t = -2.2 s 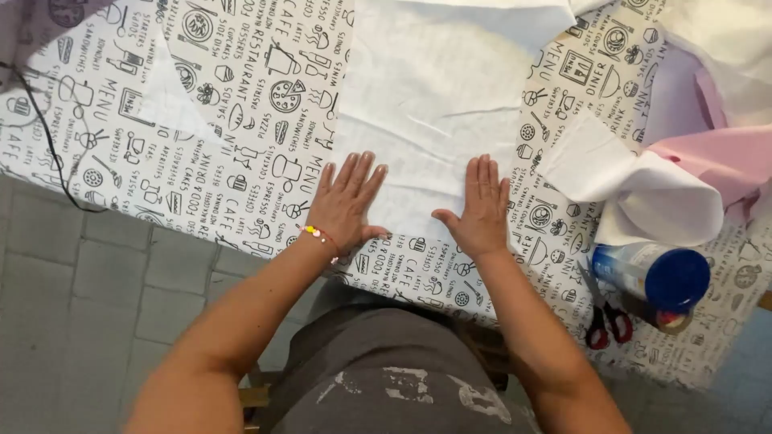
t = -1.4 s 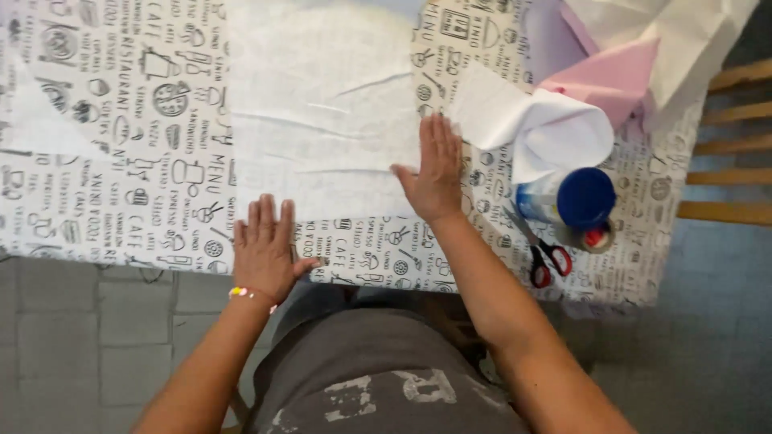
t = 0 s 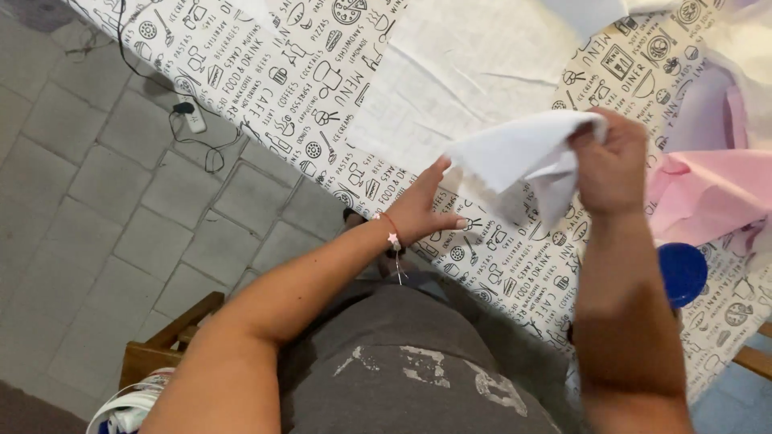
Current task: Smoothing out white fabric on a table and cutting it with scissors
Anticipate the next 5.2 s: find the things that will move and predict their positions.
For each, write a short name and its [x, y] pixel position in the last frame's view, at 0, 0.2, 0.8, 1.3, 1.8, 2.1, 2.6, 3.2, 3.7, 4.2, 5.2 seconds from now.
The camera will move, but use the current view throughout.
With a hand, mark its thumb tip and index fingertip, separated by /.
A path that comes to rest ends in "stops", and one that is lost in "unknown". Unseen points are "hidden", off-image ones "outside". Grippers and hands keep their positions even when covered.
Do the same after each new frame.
narrow white fabric strip: [525, 157] [452, 164] [447, 167] [443, 144] [429, 137] [431, 134] [446, 100] [539, 62] [546, 101] [553, 11] [428, 79]
left hand: [468, 226]/[448, 158] [463, 109]/[470, 120] [446, 142]/[443, 133] [447, 137]/[438, 126] [442, 115]/[439, 124] [440, 135]/[441, 132] [426, 84]/[458, 79] [478, 171]/[485, 98] [434, 135]/[432, 140] outside [376, 136]/[372, 135]
right hand: [569, 112]/[569, 144] [490, 142]/[480, 161] [474, 162]/[467, 144] [463, 113]/[470, 64] [440, 104]/[449, 123] [438, 121]/[440, 139] [479, 87]/[479, 85] outside [672, 79]/[667, 85] [539, 96]/[538, 113] [411, 170]/[422, 169]

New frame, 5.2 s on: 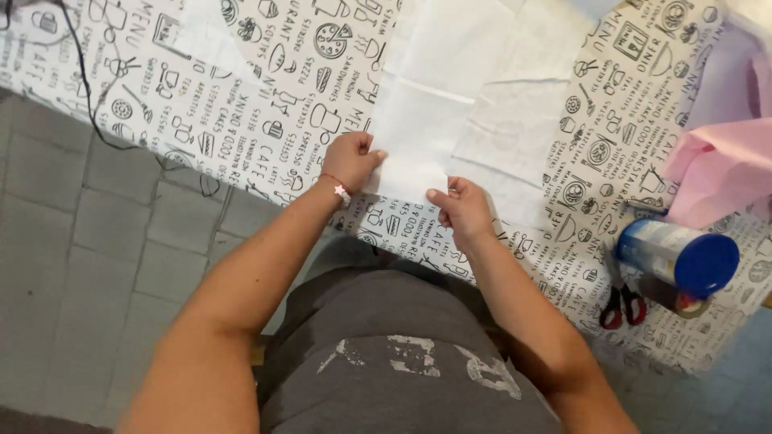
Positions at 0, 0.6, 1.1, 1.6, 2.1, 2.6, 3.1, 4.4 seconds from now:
narrow white fabric strip: [432, 90] [433, 94] [429, 93] [427, 92] [428, 92] [437, 72] [455, 12] [439, 37]
left hand: [384, 156]/[379, 155] [376, 154]/[369, 154] [369, 159]/[364, 157] [366, 162]/[358, 160] [352, 177]/[360, 166] [393, 242]/[395, 178] [394, 228]/[393, 178] [386, 200]/[404, 185]
right hand: [429, 191]/[440, 186] [435, 179]/[448, 174] [433, 184]/[444, 172] [430, 188]/[444, 170] [432, 188]/[445, 170] [446, 162]/[466, 145] outside unknown

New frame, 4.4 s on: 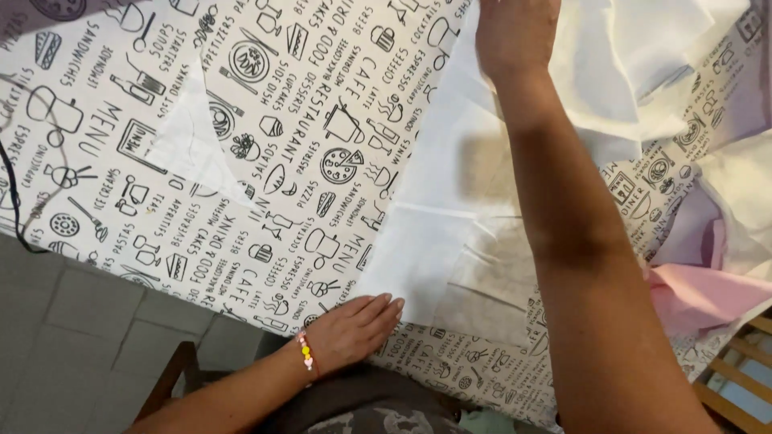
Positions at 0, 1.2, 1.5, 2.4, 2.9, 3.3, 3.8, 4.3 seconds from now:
narrow white fabric strip: [449, 163] [439, 195] [434, 203] [435, 200] [435, 204] [436, 201] stops
left hand: [379, 330]/[400, 318] [369, 295]/[370, 270] [379, 209]/[374, 212] [398, 186]/[393, 189] [386, 179]/[383, 194] [401, 193]/[382, 182] [385, 183]/[393, 190] [394, 182]/[383, 186]

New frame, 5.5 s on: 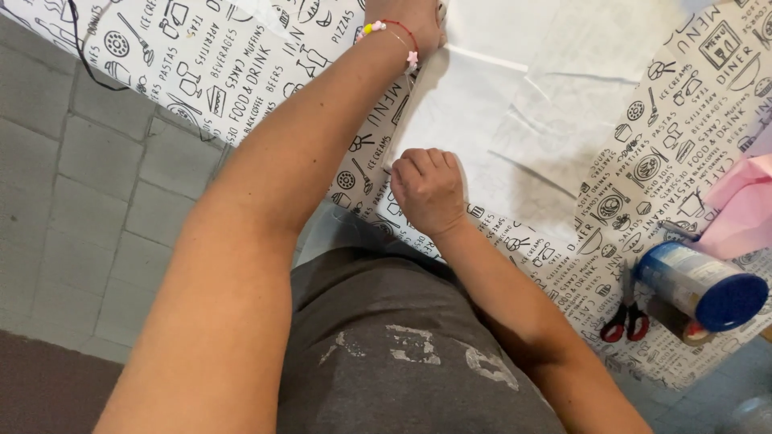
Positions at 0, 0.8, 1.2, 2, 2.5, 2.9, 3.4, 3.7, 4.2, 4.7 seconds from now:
narrow white fabric strip: [480, 60] [482, 58] [484, 58] [479, 62] [479, 62] [478, 62] [478, 61] [477, 61] [485, 52] [489, 35]
left hand: [422, 38]/[424, 40] [423, 38]/[427, 36] [434, 43]/[427, 44] [396, 162]/[389, 164] [396, 160]/[385, 155] [392, 154]/[387, 160] [390, 154]/[388, 161] [390, 156]/[386, 162] [462, 160]/[469, 80] [460, 160]/[465, 72]
right hand: [397, 163]/[399, 167] [449, 174]/[456, 170] [451, 186]/[458, 180] [464, 196]/[468, 187] [464, 197]/[469, 187] [463, 198]/[468, 188] [463, 197]/[473, 191] [464, 198]/[474, 191] [465, 197]/[473, 194] [469, 190]/[478, 186]

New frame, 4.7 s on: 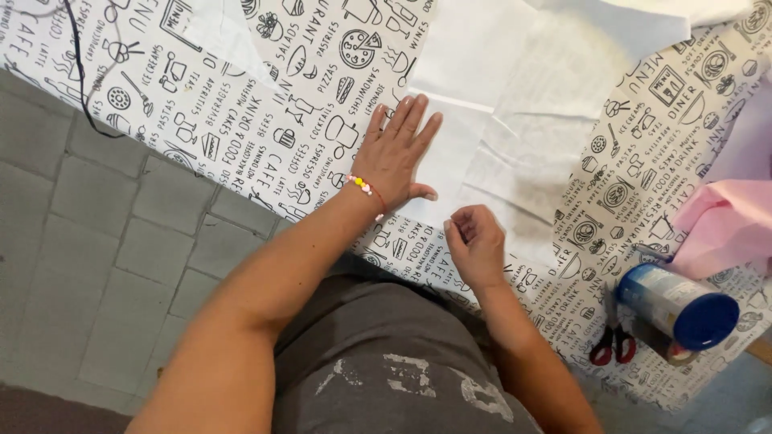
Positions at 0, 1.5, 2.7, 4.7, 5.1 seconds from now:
narrow white fabric strip: [458, 84] [478, 102] [481, 100] hidden [437, 113]
right hand: [449, 222]/[457, 218] outside outside unknown

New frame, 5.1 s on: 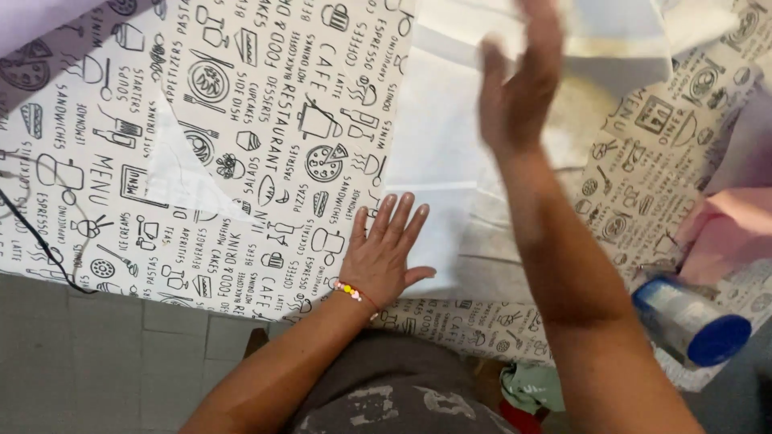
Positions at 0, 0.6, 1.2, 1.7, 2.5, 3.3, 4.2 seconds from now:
red and black scissors: [633, 348] [633, 348] [633, 348] [633, 348] [633, 348] [611, 372] [445, 362]
right hand: [496, 31]/outside [437, 244]/[472, 204] [453, 302]/[507, 266] [427, 342]/[456, 295] [589, 353]/[593, 350] [597, 396]/[601, 384] [441, 390]/[429, 375]

